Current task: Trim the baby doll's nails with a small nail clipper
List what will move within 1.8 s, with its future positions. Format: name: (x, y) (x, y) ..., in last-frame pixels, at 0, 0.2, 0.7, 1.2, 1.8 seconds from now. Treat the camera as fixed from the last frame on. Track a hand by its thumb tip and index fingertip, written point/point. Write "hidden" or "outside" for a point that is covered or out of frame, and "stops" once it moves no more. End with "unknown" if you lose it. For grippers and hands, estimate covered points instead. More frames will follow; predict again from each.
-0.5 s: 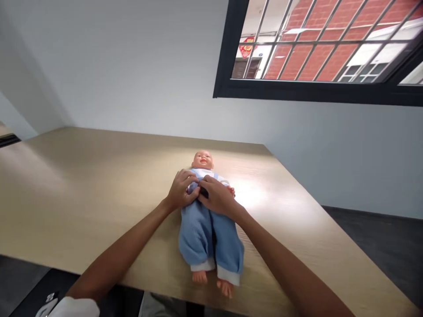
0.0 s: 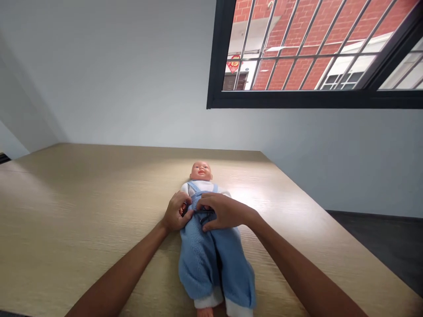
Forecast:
small metal nail clipper: (206, 211) (208, 214) (197, 184) (190, 185) (192, 189)
left hand: (193, 210)/(190, 206) (195, 211)/(189, 209) (190, 182)/(191, 192) (190, 197)/(195, 189) (188, 198)/(189, 199)
right hand: (205, 231)/(200, 213) (205, 231)/(204, 216) (193, 179)/(196, 181) (188, 195)/(191, 184) (186, 199)/(189, 191)

